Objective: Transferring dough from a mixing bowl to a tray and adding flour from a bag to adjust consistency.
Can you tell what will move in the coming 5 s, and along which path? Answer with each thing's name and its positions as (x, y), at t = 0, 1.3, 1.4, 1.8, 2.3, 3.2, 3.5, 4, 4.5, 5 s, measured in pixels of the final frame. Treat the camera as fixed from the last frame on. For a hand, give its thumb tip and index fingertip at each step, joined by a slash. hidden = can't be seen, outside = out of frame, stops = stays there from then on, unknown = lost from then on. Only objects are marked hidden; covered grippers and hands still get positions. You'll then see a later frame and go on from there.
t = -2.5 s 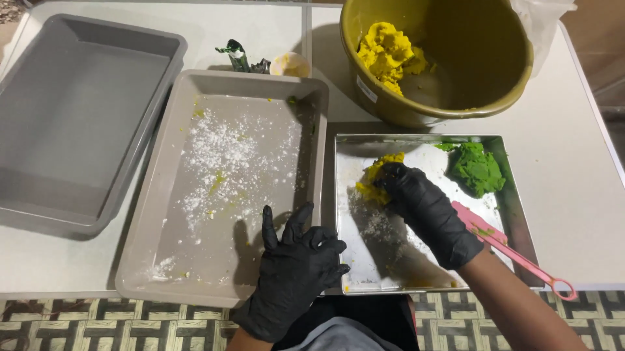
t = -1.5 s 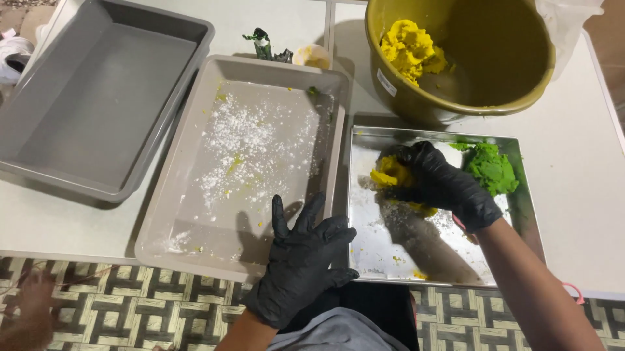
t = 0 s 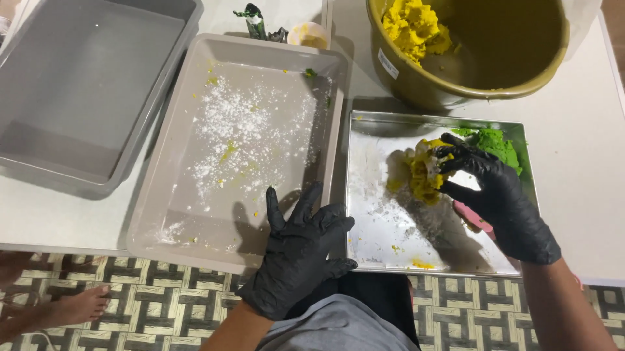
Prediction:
small lump of yellow dough: (425, 172) (406, 174) (399, 173) (420, 171) (382, 177) (403, 137) (388, 160) (386, 169) (378, 167) (379, 162)
right hand: (436, 184)/(437, 175) (400, 199)/(404, 151) (397, 194)/(393, 162) (415, 173)/(419, 145) (396, 208)/(383, 171) (402, 161)/(402, 122) (377, 199)/(362, 171) (403, 168)/(400, 131) (366, 153)/(365, 146) (387, 192)/(366, 167)

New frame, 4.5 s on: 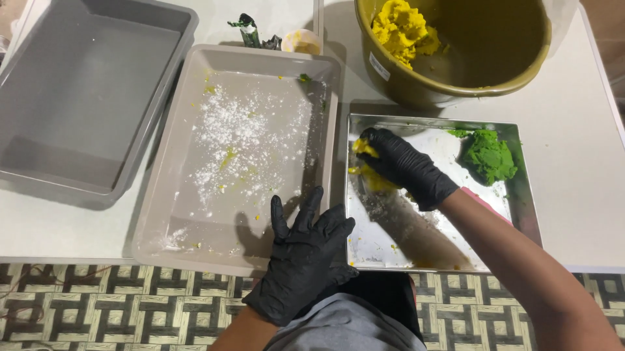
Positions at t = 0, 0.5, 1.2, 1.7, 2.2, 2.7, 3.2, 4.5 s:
small lump of yellow dough: (372, 168) (372, 162) (360, 167) (389, 193) (388, 177) (378, 163) (374, 165) (410, 177)
right hand: (360, 154)/(358, 147) (382, 191)/(360, 168) (354, 179)/(353, 146) (429, 199)/(404, 182) (400, 174)/(392, 165) (372, 207)/(370, 165) (377, 170)/(368, 151) (424, 199)/(423, 172)

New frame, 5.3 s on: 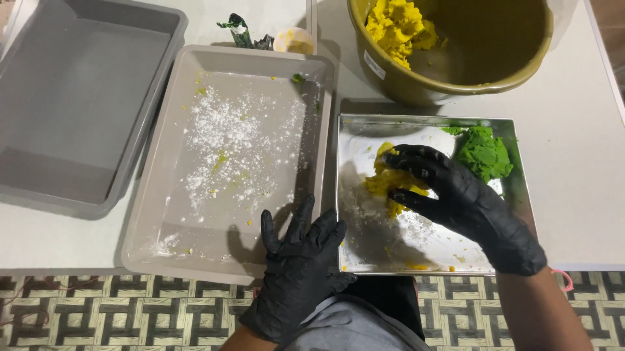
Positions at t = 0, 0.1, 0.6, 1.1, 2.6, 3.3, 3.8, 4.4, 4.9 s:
small lump of yellow dough: (394, 179) (394, 175) (387, 180) (401, 183) (395, 186) (369, 174) (362, 183) (385, 171) (389, 178)
right hand: (399, 190)/(388, 160) (399, 201)/(392, 160) (397, 184)/(384, 183) (446, 193)/(418, 165) (403, 216)/(425, 174) (374, 207)/(365, 196) (366, 206)/(344, 163) (401, 187)/(399, 165) (406, 176)/(412, 145)

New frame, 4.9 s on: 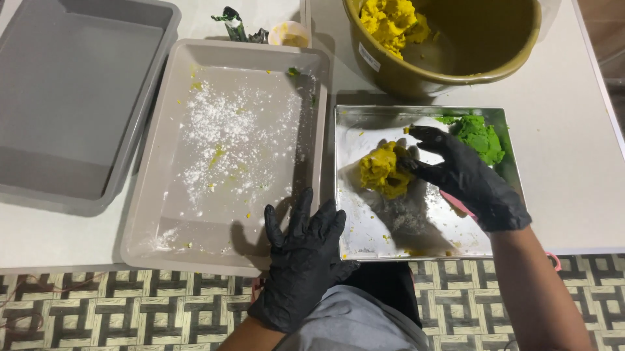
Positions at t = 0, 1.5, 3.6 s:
left hand: (354, 264)/(343, 216) (355, 263)/(342, 216) (401, 294)/(407, 273)
right hand: (403, 167)/(408, 136) (411, 182)/(388, 148) (565, 99)/(594, 86)

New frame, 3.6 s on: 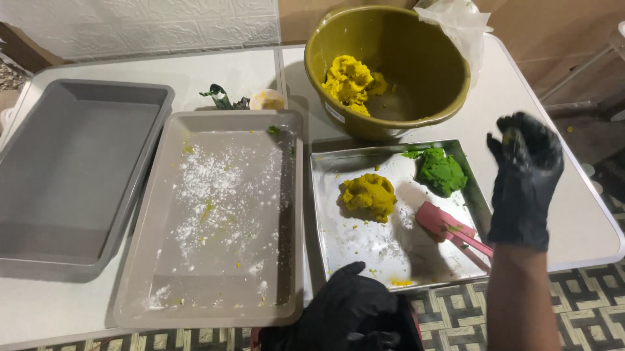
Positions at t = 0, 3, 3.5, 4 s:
translucent plastic flour bag: (461, 34) (486, 118) (471, 142) (474, 148)
right hand: (496, 131)/(516, 118) (401, 220)/(391, 192) (461, 207)/(492, 183) (557, 229)/(583, 213)

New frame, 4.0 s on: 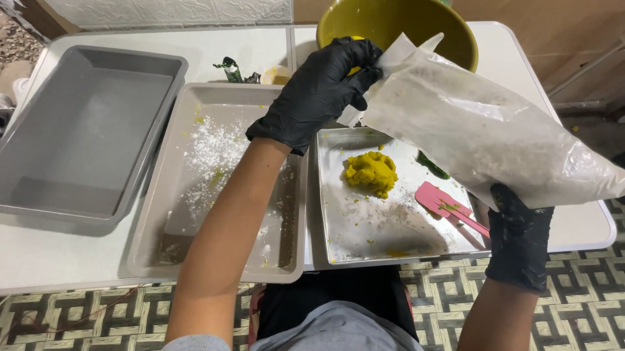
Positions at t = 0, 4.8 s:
translucent plastic flour bag: (478, 127) (498, 155)
left hand: (379, 73)/(384, 68) (388, 121)/(389, 114)
right hand: (553, 214)/(580, 201) (594, 214)/(602, 209)

